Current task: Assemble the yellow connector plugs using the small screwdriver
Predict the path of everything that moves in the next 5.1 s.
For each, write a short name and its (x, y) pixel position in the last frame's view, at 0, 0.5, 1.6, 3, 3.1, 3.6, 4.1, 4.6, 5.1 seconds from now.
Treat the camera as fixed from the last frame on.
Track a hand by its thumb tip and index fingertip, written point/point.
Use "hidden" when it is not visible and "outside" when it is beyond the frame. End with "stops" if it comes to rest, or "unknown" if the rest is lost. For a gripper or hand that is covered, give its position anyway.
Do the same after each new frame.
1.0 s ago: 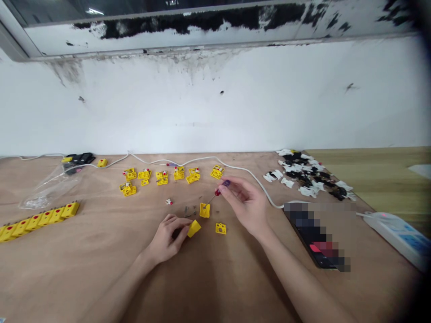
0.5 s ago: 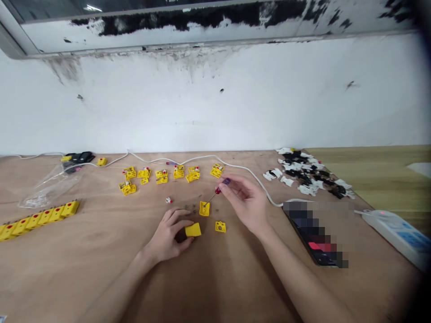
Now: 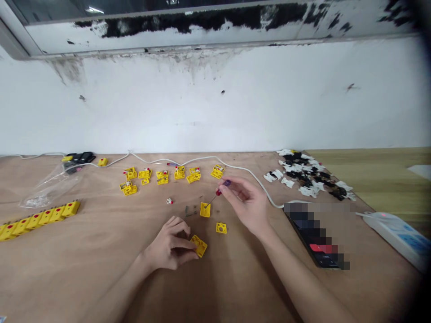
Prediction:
yellow rectangular plug housing: (199, 246) (206, 254) stops
small purple and red screwdriver: (220, 190) (220, 191) (221, 190) (233, 220) (233, 220) (234, 220) stops
left hand: (199, 257)/(201, 250) (188, 234)/(190, 233) (195, 239)/(198, 240) (192, 237)/(195, 238) (193, 240)/(196, 240) (194, 243)/(197, 242) (185, 242)/(186, 243) (183, 239)/(192, 235) (186, 242)/(191, 242)
right hand: (222, 189)/(222, 179) (222, 188)/(223, 179) (223, 189)/(222, 180) (240, 208)/(237, 204) (239, 208)/(237, 204) (240, 208)/(238, 205) stops

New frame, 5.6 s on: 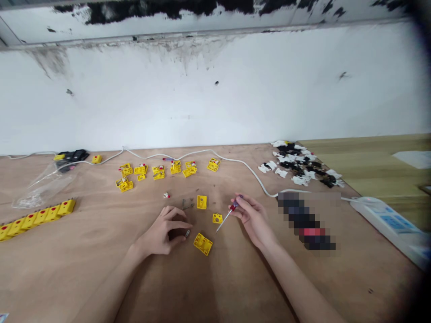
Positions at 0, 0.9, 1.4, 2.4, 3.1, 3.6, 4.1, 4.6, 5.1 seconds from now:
small purple and red screwdriver: (231, 209) (231, 210) (223, 214) (216, 219) (212, 223) (206, 225) (206, 227) (205, 226) (198, 207)
left hand: (184, 238)/(193, 229) (197, 246)/(204, 240) (205, 243)/(208, 237) (203, 244)/(206, 236) (203, 243)/(207, 234) (202, 244)/(205, 234) (201, 245)/(207, 245) stops
right hand: (237, 198)/(235, 195) (236, 199)/(235, 195) (229, 204)/(229, 198) (220, 216)/(221, 207) (215, 224)/(215, 213) (211, 227)/(208, 214) (212, 230)/(204, 220) (210, 227)/(202, 217) (194, 209)/(190, 202)

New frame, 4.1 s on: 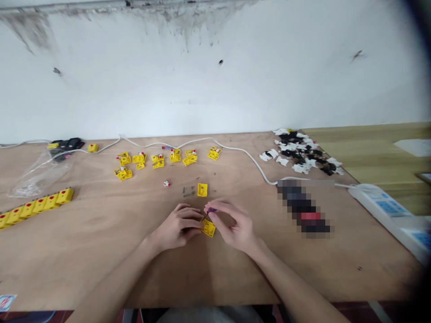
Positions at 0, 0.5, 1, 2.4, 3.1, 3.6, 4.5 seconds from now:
small purple and red screwdriver: (208, 213) (208, 212) (199, 194) (201, 208) (202, 214) (202, 212) (202, 209)
right hand: (214, 216)/(207, 206) (212, 213)/(204, 203) (195, 196)/(192, 189) (204, 210)/(194, 205) (206, 214)/(195, 208) (205, 210)/(191, 202) (205, 212)/(191, 203)

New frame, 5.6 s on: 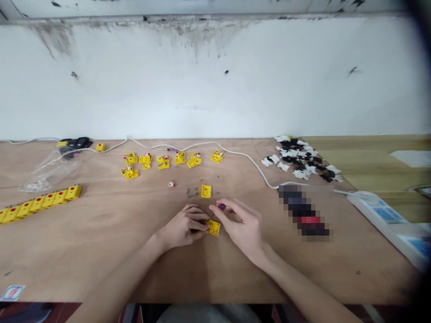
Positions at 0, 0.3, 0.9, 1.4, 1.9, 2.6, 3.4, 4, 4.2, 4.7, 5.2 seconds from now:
yellow rectangular plug housing: (213, 228) (213, 227) (213, 226) (210, 216) (209, 215) (209, 216) (209, 216) (209, 215) (209, 215) (209, 215) (205, 216)
small purple and red screwdriver: (218, 210) (211, 213) (220, 210) (239, 183) (234, 187) (220, 200) (216, 201) (216, 203) (215, 202) (212, 205) (205, 208)
left hand: (209, 232)/(212, 234) (210, 233)/(214, 233) (211, 232)/(212, 232) (208, 224)/(210, 220) (204, 215)/(205, 202) (203, 215)/(205, 215) (206, 221)/(208, 209) (203, 221)/(206, 222) (203, 221)/(206, 222) (203, 222)/(203, 220) (204, 222)/(203, 217)
right hand: (215, 209)/(217, 206) (215, 215)/(206, 205) (222, 213)/(222, 204) (245, 177)/(248, 176) (242, 181)/(243, 180) (223, 198)/(227, 189) (218, 205)/(220, 189) (218, 206)/(222, 190) (216, 207)/(219, 192) (214, 210)/(216, 195) (211, 212)/(202, 202)

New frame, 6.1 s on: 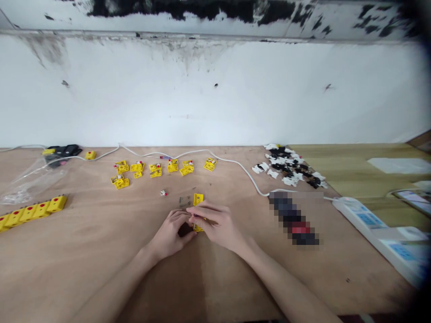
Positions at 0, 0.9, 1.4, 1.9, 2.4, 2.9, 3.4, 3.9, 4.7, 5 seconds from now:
right hand: (195, 217)/(184, 209) (196, 222)/(188, 214) (200, 221)/(186, 212) (197, 218)/(193, 218) (209, 227)/(207, 228) (206, 221)/(208, 224) (210, 233)/(208, 232) (212, 235)/(210, 233) (211, 231)/(210, 229) (205, 222)/(212, 227)

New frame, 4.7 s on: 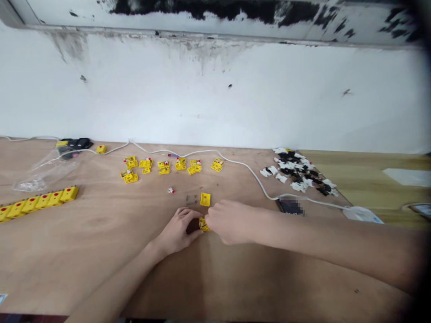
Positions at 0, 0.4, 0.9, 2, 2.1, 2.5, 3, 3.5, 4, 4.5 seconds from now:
small yellow cover with round hole: hidden hidden hidden (221, 216) (221, 216) (221, 216) (221, 216) (221, 216) (226, 209) hidden
small red and white button switch: (171, 190) (171, 190) (171, 190) (171, 190) (171, 190) (171, 190) (171, 190) (171, 190) (169, 191) (190, 209)
left hand: (202, 232)/(205, 220) (202, 232)/(204, 219) (203, 231)/(205, 221) (200, 231)/(200, 231) (199, 230)/(201, 231) (197, 226)/(206, 224) (181, 208)/(189, 203) (182, 210)/(186, 210) (168, 194)/(168, 187) (188, 214)/(188, 207)
right hand: (219, 230)/(218, 228) (213, 221)/(219, 227) unknown

